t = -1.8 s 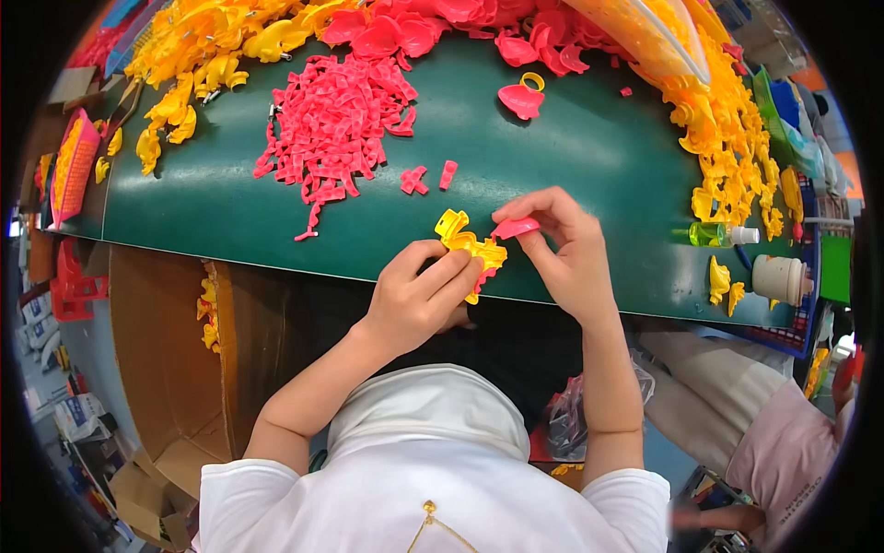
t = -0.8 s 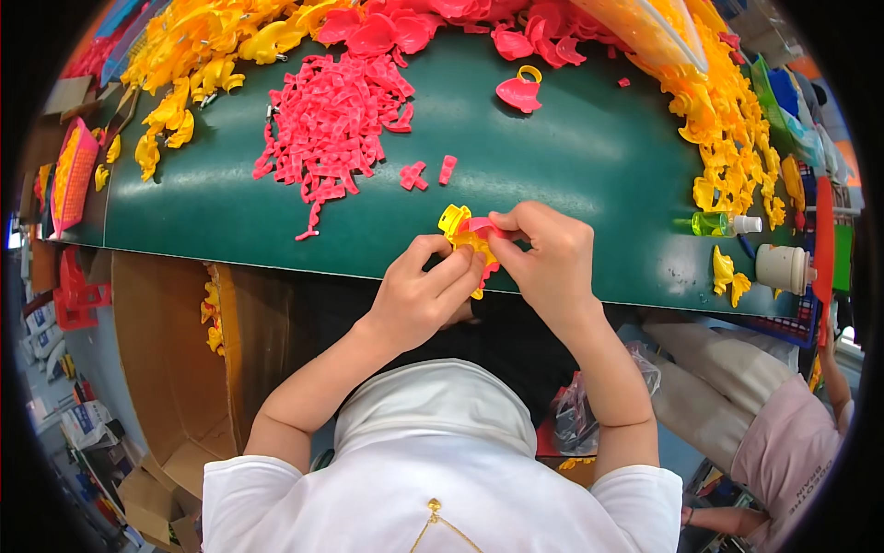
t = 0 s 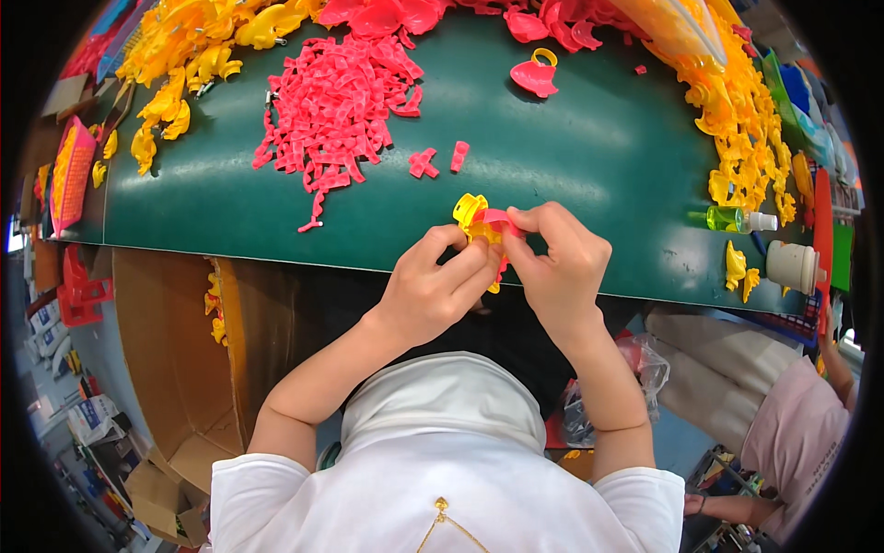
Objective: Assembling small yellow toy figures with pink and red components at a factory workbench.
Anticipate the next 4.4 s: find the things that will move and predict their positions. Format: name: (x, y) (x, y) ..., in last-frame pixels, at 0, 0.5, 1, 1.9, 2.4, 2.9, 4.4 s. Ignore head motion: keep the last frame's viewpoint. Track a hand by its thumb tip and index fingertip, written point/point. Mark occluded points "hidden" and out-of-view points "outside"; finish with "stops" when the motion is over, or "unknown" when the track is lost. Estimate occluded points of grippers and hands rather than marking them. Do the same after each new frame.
yellow toy body half with pink spine: (479, 229) (471, 246) (488, 247) (526, 309) (508, 248) (478, 246) (390, 250)
pink curved belly piece: (496, 218) (491, 233) (500, 232) (499, 293) (482, 255) (493, 275) (360, 266)
yellow toy shell half: hidden hidden hidden hidden (616, 194) (562, 184) (556, 154)
left hand: (475, 265)/(492, 251) (475, 279)/(490, 269) (480, 276)/(497, 265) (496, 276)/(537, 279) (458, 228)/(501, 213) (481, 296)/(471, 187) (309, 240)/(389, 199)
right hand: (511, 228)/(523, 225) (507, 250)/(498, 224) (519, 241)/(508, 220) (684, 172)/(690, 150) (598, 176)/(583, 135) (539, 208)/(574, 169) (365, 70)/(355, 57)

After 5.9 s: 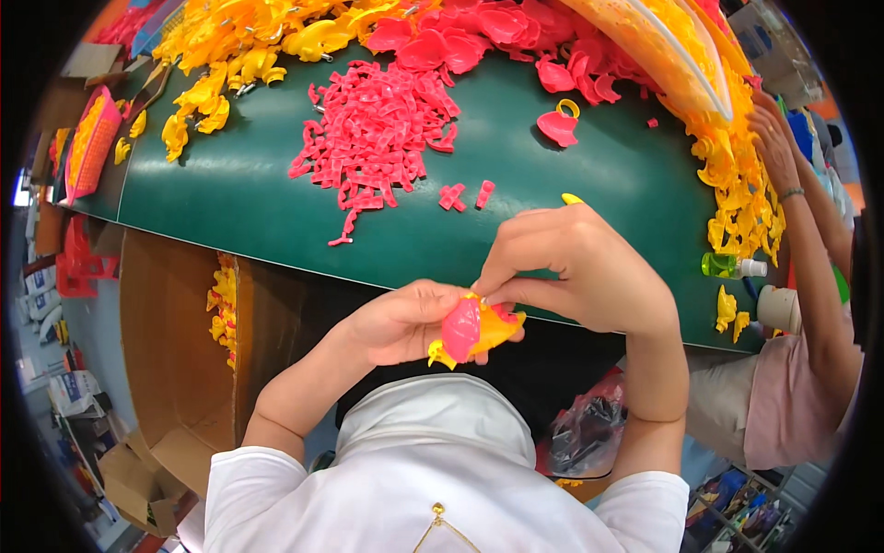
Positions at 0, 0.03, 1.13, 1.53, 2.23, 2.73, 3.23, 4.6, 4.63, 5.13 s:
yellow toy body half with pink spine: (486, 329) (488, 332) (497, 279) (496, 284) (490, 276) (498, 283) (505, 274) (549, 250) (552, 251) (429, 278)
pink curved belly piece: (460, 329) (462, 331) (504, 316) (506, 319) (526, 287) hidden hidden hidden hidden hidden
yellow toy shell half: (572, 200) (572, 200) (541, 284) (535, 287) (511, 260) (523, 267) (527, 258) (560, 231) (564, 233) (435, 268)
small metal pin: (478, 292) (480, 294) (484, 292) (494, 296) (510, 277) (530, 292) (536, 271) (577, 254) (582, 256) (453, 265)
left hand: (449, 282)/(506, 296) (452, 289)/(508, 303) (491, 321)/(499, 222) (494, 323)/(504, 225) (503, 296)/(495, 240) (513, 307)/(511, 269) (517, 289)/(514, 258) (513, 267)/(531, 207) (510, 266)/(527, 206) (397, 253)/(411, 245)
right hand: (499, 291)/(493, 276) (500, 297)/(495, 281) (524, 316)/(533, 254) (512, 319)/(526, 259) (491, 312)/(525, 252) (520, 306)/(524, 277) (512, 306)/(528, 250) (532, 273)/(563, 225) (532, 273)/(563, 225) (445, 312)/(483, 241)

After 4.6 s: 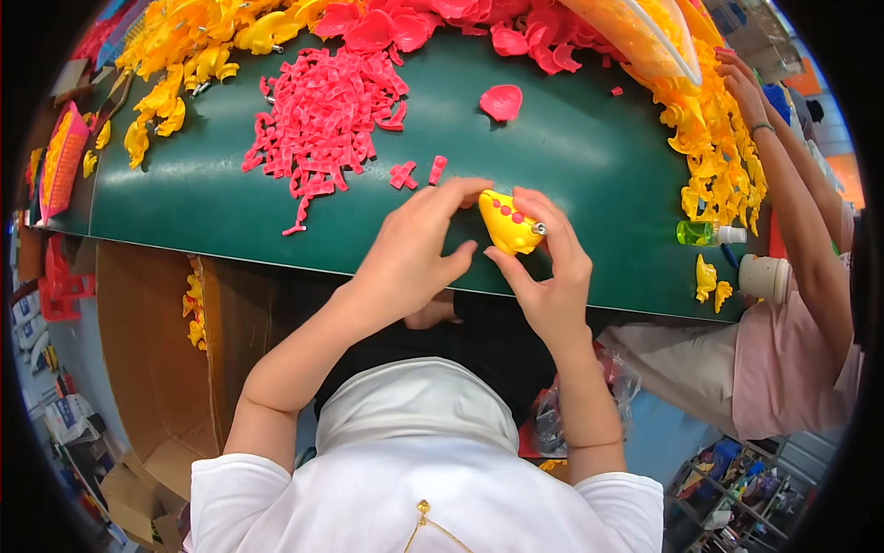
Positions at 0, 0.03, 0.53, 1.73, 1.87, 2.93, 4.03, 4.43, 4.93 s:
yellow toy body half with pink spine: (508, 225) (512, 227) (384, 263) hidden hidden hidden hidden hidden hidden
yellow toy shell half: (517, 205) (520, 206) (391, 246) hidden hidden hidden hidden hidden hidden
small metal pin: (539, 228) (544, 230) (407, 248) hidden hidden hidden hidden hidden hidden
pink curved belly piece: (501, 102) (501, 102) (501, 102) (501, 102) (501, 102) (501, 102) (475, 214) (451, 219) (454, 224)
small pink plastic strip: (438, 169) (438, 169) (438, 169) (510, 221) (542, 232) (493, 227) (457, 274) stops
yellow toy body half with metal pin: hidden hidden hidden (188, 110) (261, 116) (469, 226) (446, 236) stops
left hand: (472, 246)/(486, 182) (469, 245)/(482, 182) (349, 240)/(364, 231) (203, 113)/(189, 113) (263, 146)/(246, 134) (463, 269)/(473, 253) (434, 292)/(448, 252) (437, 289)/(449, 252) (431, 274)/(445, 250)
right hand: (493, 251)/(521, 198) (493, 250)/(522, 199) (403, 297)/(436, 220) (513, 220)/(512, 211) (542, 234)/(546, 225) (501, 244)/(498, 231) (480, 210)/(471, 194) (463, 223)/(465, 214) (473, 238)/(463, 210)

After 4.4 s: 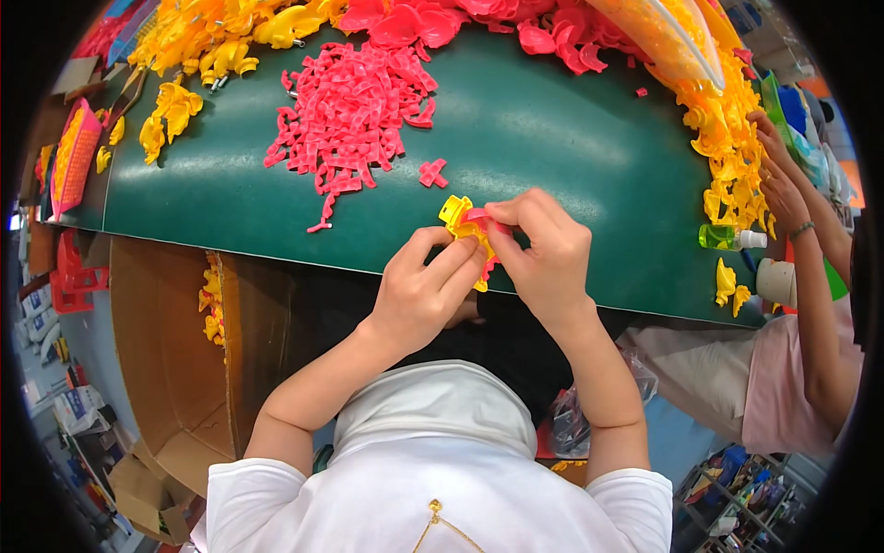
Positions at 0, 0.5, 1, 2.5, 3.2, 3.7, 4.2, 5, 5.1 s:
pink curved belly piece: (481, 217) (488, 225) (498, 224) (481, 268) (483, 274) (473, 273) (501, 293) hidden hidden
small pink plastic strip: (488, 271) (489, 267) (499, 266) (505, 226) (496, 227) (478, 225) (505, 243) (491, 232) (488, 238)
yellow toy body half with metal pin: (468, 231) (470, 235) (478, 234) (499, 258) (494, 257) (477, 251) (487, 258) (478, 245) (478, 253)
yellow toy shell half: hidden hidden hidden hidden hidden (577, 171) (522, 256) (493, 229) (491, 233)
bunch of yellow toy shells: hidden hidden hidden (707, 117) (679, 127) (664, 134) stops
left hand: (465, 288)/(478, 251) (459, 273)/(475, 249) (470, 272)/(484, 247) (457, 257)/(511, 210) (459, 269)/(503, 206) (454, 276)/(477, 198) (496, 312)/(490, 200) (490, 264)/(464, 193) (485, 260)/(466, 202)
right hand: (493, 222)/(495, 213) (503, 237)/(494, 209) (511, 238)/(502, 213) (699, 153)/(696, 134) (679, 135)/(677, 106) (572, 166)/(592, 136) (507, 288)/(519, 224) (501, 277)/(505, 235) (505, 281)/(507, 239)

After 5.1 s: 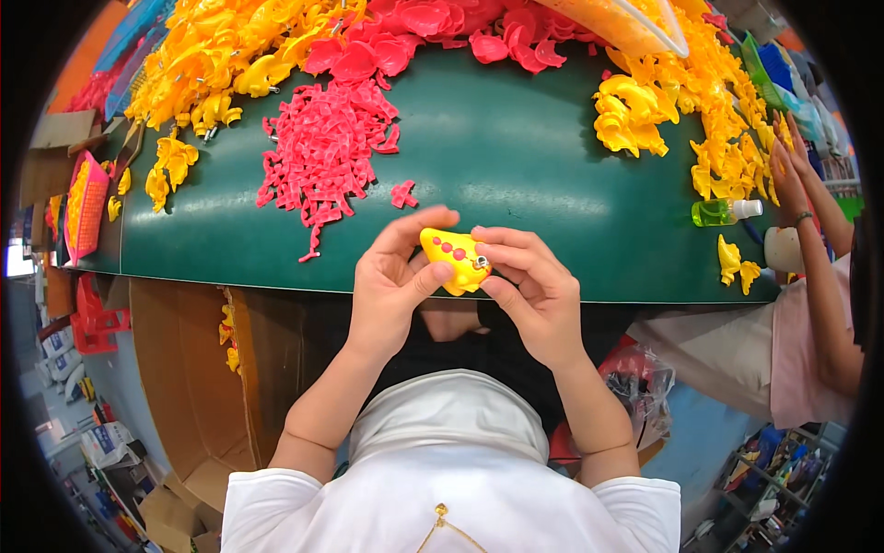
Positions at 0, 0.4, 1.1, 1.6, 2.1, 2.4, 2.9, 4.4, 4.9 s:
small pink plastic strip: (449, 249) (459, 271) (516, 237) (548, 217) (530, 227) (526, 228) (530, 226) hidden hidden
yellow toy body half with metal pin: (452, 264) (461, 277) (440, 262) (549, 225) (531, 230) (529, 232) (535, 230) (581, 200) (596, 232)
yellow toy shell half: (461, 243) (468, 255) (454, 281) (553, 207) (535, 213) (532, 214) (537, 213) hidden hidden
handful of yellow plastic rings: hidden hidden hidden hidden hidden hidden (563, 47) (478, 118) (478, 118)
left hand: (457, 270)/(436, 218) (462, 283)/(445, 259) (464, 298)/(442, 219) (507, 36)/(511, 21) outside outside (548, 65)/(565, 50) (471, 261)/(468, 225) (509, 269)/(519, 231)
right hand: (482, 288)/(477, 248) (474, 296)/(481, 253) (470, 302)/(477, 243) (533, 235)/(564, 197) (523, 243)/(551, 204) (522, 244)/(550, 207) (526, 242)/(553, 203) (567, 222)/(587, 170) (583, 255)/(600, 204)

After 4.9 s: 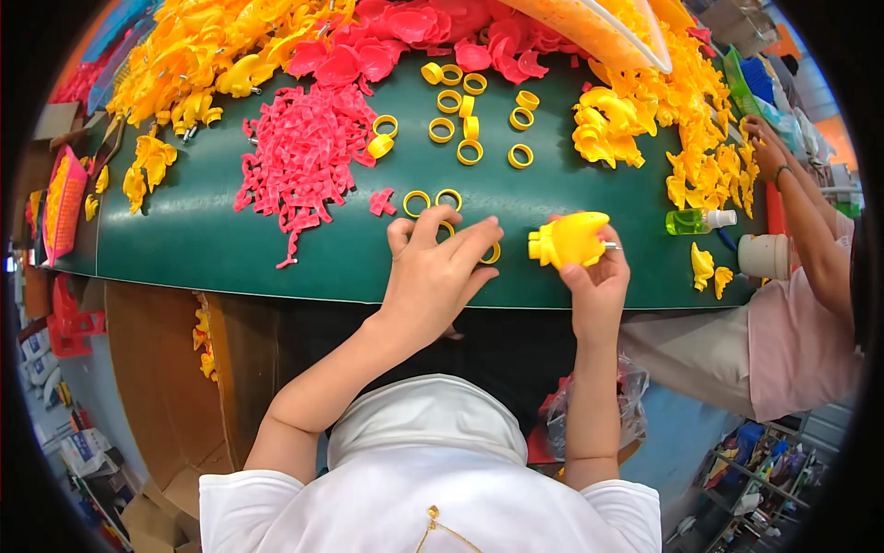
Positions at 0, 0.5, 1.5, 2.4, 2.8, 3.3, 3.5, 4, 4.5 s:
small pink plastic strip: hidden (484, 244) (178, 358) hidden hidden hidden hidden hidden hidden
yellow toy body half with metal pin: (570, 241) (486, 251) (187, 364) hidden hidden hidden hidden hidden hidden
small pink plastic strip: (383, 202) (383, 202) (383, 202) (403, 159) (503, 238) (511, 264) (525, 260) (505, 272) (499, 273)
yellow toy body half: hidden hidden hidden (152, 163) (435, 278) (487, 278) (483, 275) stops
left hand: (484, 276)/(495, 239) (452, 282)/(460, 224) (134, 351)/(173, 350) (164, 176)/(154, 170) (427, 310)/(426, 293) (457, 317)/(479, 295) (450, 322)/(482, 296) (479, 309)/(488, 289) (473, 313)/(484, 293)
right hand: (558, 263)/(575, 213) (478, 277)/(492, 221) (429, 229)/(424, 211) (414, 168)/(417, 159) (510, 247)/(510, 241) (519, 273)/(520, 265) (532, 268)/(530, 262) (512, 282)/(515, 275) (519, 277)/(516, 263)

